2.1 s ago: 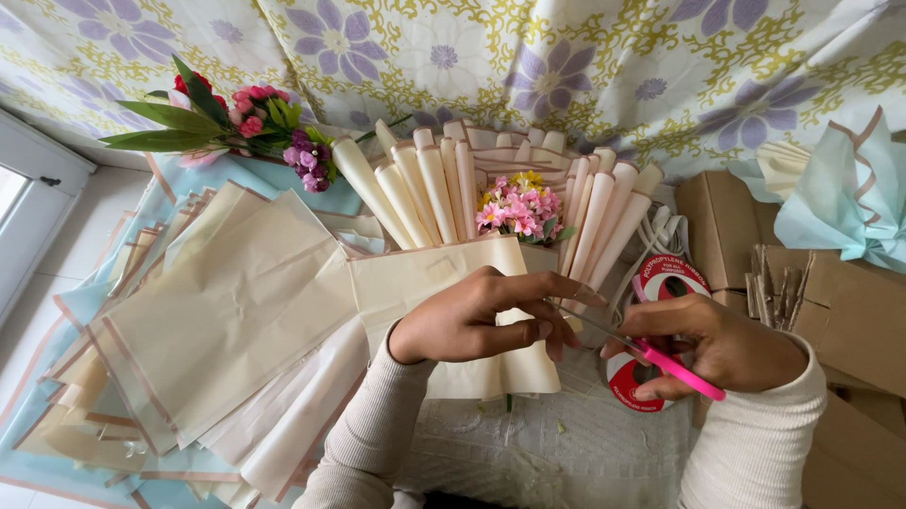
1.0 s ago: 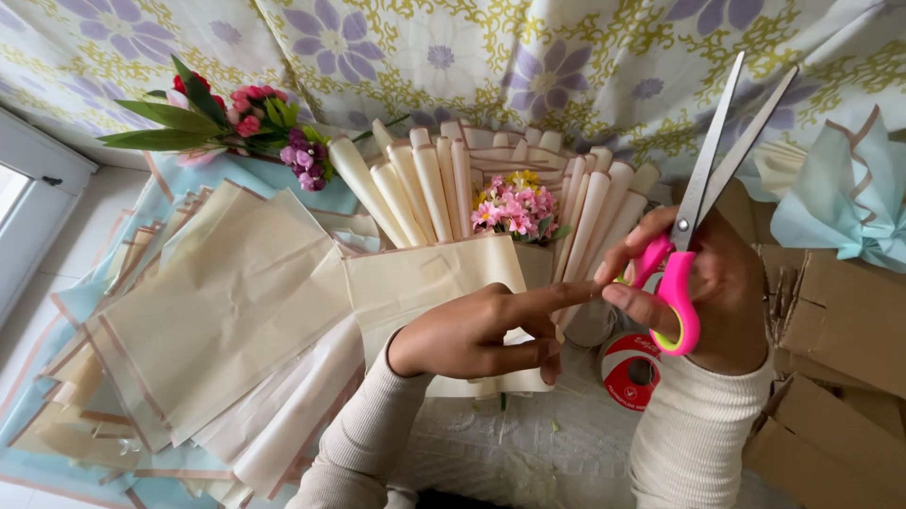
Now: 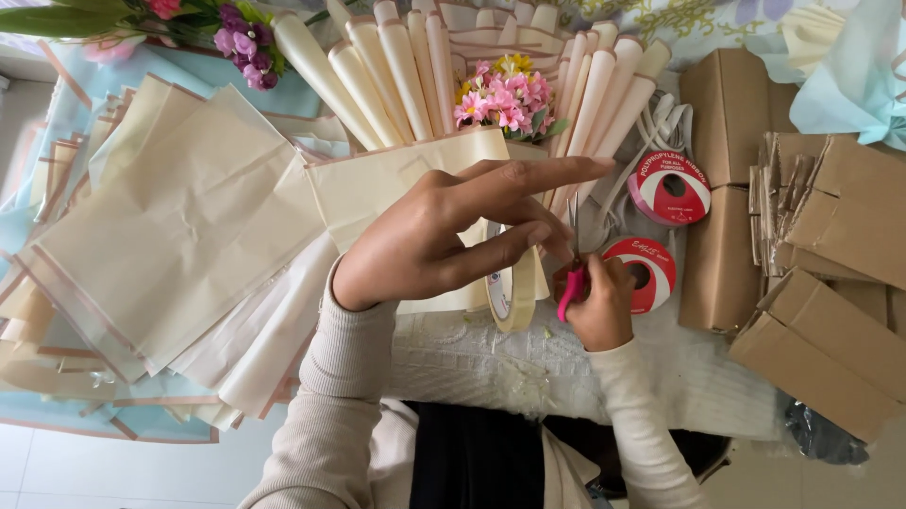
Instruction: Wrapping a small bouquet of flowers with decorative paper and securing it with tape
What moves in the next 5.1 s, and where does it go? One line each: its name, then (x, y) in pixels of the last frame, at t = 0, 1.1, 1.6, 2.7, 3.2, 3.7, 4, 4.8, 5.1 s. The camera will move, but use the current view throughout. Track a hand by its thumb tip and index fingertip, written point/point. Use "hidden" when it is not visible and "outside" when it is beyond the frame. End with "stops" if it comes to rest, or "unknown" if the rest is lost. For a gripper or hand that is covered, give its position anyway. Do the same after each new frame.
pink-handled scissors: (575, 266) (658, 140) (744, 88) (715, 90) (662, 166) (609, 208) (589, 219) (603, 250) (603, 257)
roll of clear tape: (511, 283) (511, 240) (537, 233) (516, 259) (499, 232) (443, 203) (438, 231) (495, 443) (495, 443)
left hand: (540, 230)/(578, 214) (549, 201)/(570, 79) (581, 207)/(607, 147) (559, 261)/(603, 183) (544, 229)/(587, 122) (495, 202)/(515, 85) (493, 231)/(531, 152) (561, 217)/(577, 115) (544, 211)/(522, 109)
right hand: (567, 285)/(575, 272) (564, 202)/(624, 151) (603, 150)/(691, 99) (597, 167)/(674, 102) (651, 221)/(634, 147) (607, 291)/(589, 213) (610, 304)/(581, 238) (602, 269)/(581, 261) (577, 296)/(587, 258)

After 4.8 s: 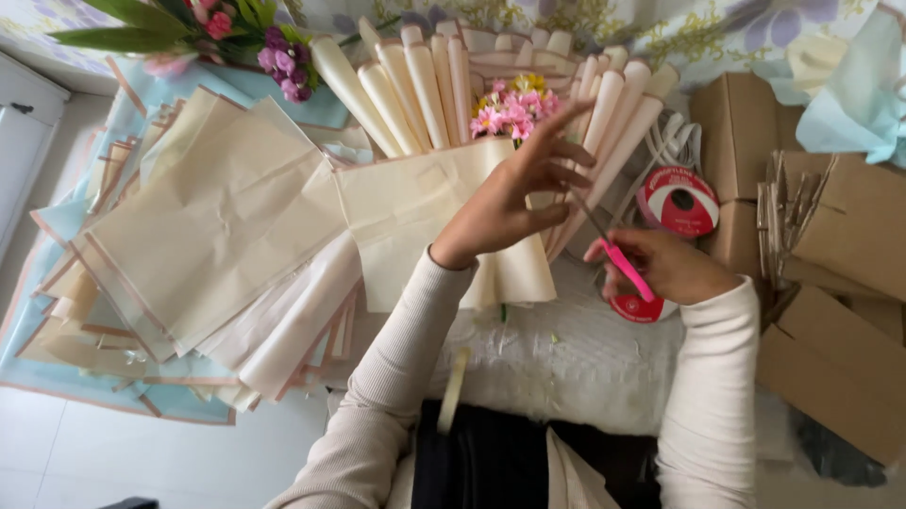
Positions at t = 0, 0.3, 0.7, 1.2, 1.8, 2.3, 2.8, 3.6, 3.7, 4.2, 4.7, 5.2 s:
pink-handled scissors: (610, 247) (610, 257) (590, 314) (613, 328) (678, 210) (680, 219) stops
roll of clear tape: (453, 390) (453, 390) (510, 357) (559, 367) (678, 271) (668, 268) stops
cream wrapping paper sheet: (439, 226) (439, 226) (439, 226) (439, 226) (439, 226) (439, 226) (439, 226) (471, 228) (471, 228) (514, 213) (507, 216) (532, 211)
left hand: (567, 208)/(583, 107) (551, 202)/(533, 103) (487, 384)/(531, 335) (514, 383)/(551, 339) (639, 285)/(666, 213) (594, 361)/(630, 285) (538, 349)/(560, 288) (389, 240)/(330, 202) (386, 241)/(339, 197) (489, 230)/(453, 177) (464, 229)/(412, 180) (538, 265)/(482, 181)
right hand: (608, 266)/(588, 258) (584, 295)/(596, 259) (585, 294)/(571, 314) (615, 385)/(587, 341) (681, 225)/(687, 226) (666, 243)/(617, 243) (551, 284)/(550, 281) (549, 233)/(636, 177) (554, 234)/(639, 180) (562, 225)/(643, 193) (539, 227)/(622, 192) (625, 221)/(637, 205)

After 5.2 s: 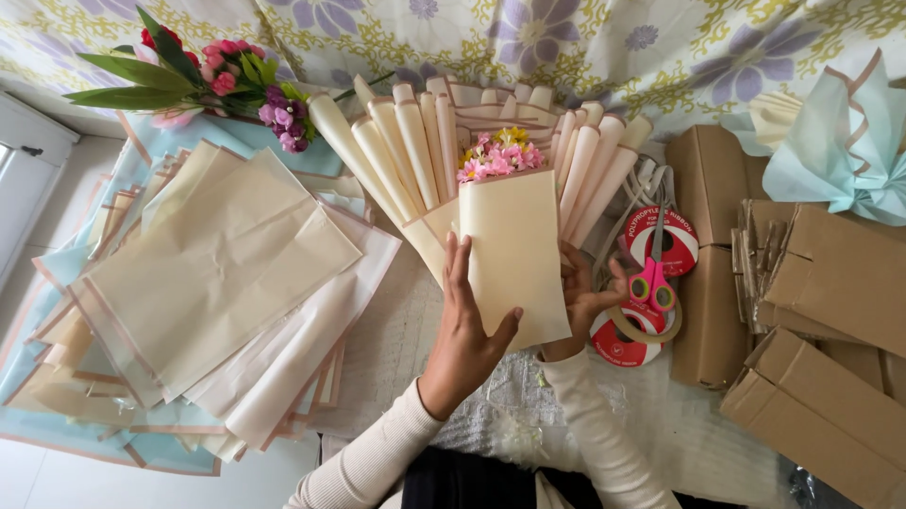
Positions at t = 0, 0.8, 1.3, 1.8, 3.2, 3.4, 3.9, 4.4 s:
cream wrapping paper sheet: (510, 262) (519, 259) (524, 260) (519, 253) (485, 271) (474, 271) (493, 270) (494, 260)
left hand: (517, 312)/(462, 235) (533, 297)/(490, 249) (531, 332)/(546, 284) (533, 337)/(555, 276) (419, 288)/(375, 239) (388, 272)/(379, 248) (447, 300)/(405, 241) (479, 298)/(419, 238)
right hand: (600, 268)/(612, 253) (540, 276)/(603, 265) (546, 280)/(600, 270) (550, 272)/(597, 258) (533, 270)/(621, 234) (529, 273)/(611, 235) (563, 267)/(634, 242) (561, 272)/(633, 249)

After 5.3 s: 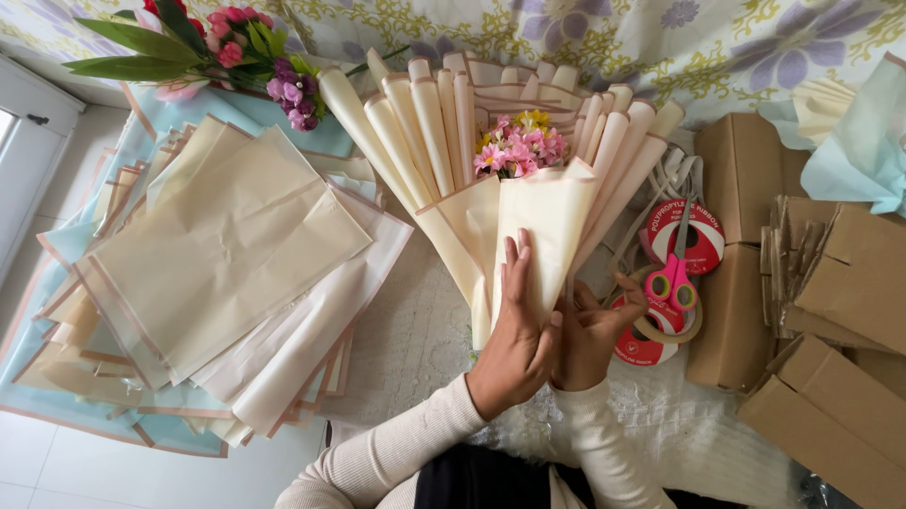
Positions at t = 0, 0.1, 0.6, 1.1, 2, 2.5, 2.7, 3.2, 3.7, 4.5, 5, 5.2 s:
cream wrapping paper sheet: (541, 240) (548, 241) (551, 246) (532, 246) (514, 244) (528, 262) (541, 264) (499, 267) (499, 267) (471, 267) (485, 277) (479, 284)
left hand: (555, 315)/(527, 247) (549, 329)/(548, 256) (556, 329)/(549, 258) (555, 297)/(474, 221) (469, 189)/(456, 141) (536, 315)/(537, 243) (557, 329)/(562, 248) (454, 311)/(395, 244) (456, 317)/(371, 257) (398, 225)/(372, 176) (477, 300)/(439, 229) (461, 349)/(392, 260)
right hand: (551, 291)/(617, 276) (563, 289)/(631, 282) (605, 283)/(643, 279) (558, 266)/(624, 236) (516, 271)/(597, 231) (565, 279)/(635, 256) (574, 301)/(643, 266) (568, 286)/(634, 247) (567, 276)/(623, 243) (448, 297)/(516, 229) (498, 322)/(578, 214) (488, 297)/(573, 220)

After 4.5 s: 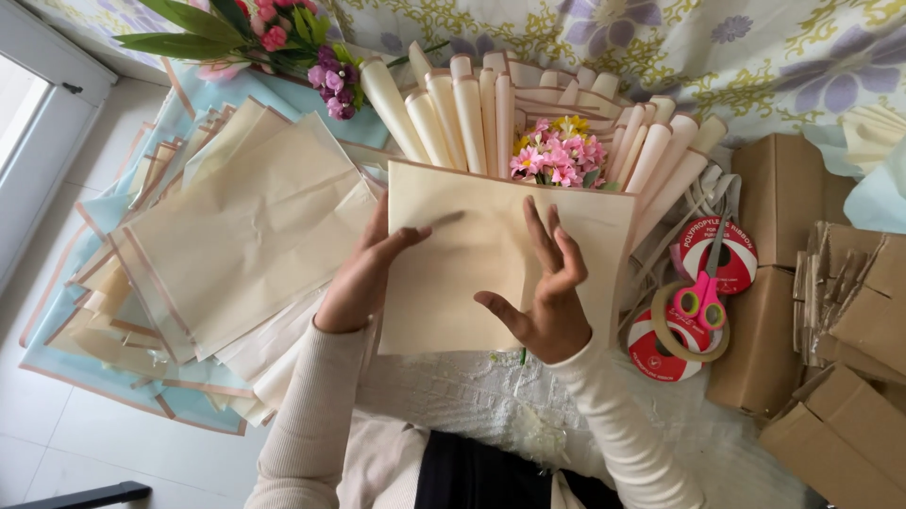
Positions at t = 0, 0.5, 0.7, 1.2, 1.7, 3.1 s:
cream wrapping paper sheet: (503, 264) (514, 276) (507, 282) (514, 261) (570, 254) (552, 258)
left hand: (435, 216)/(409, 166) (506, 298)/(470, 223) (485, 345)/(420, 251) (472, 271)/(453, 233) (550, 305)/(517, 244) (549, 286)/(575, 217)
right hand: (476, 292)/(553, 230) (524, 322)/(615, 219) (515, 296)/(608, 226) (532, 297)/(598, 224) (557, 264)/(665, 225) (546, 273)/(624, 235)

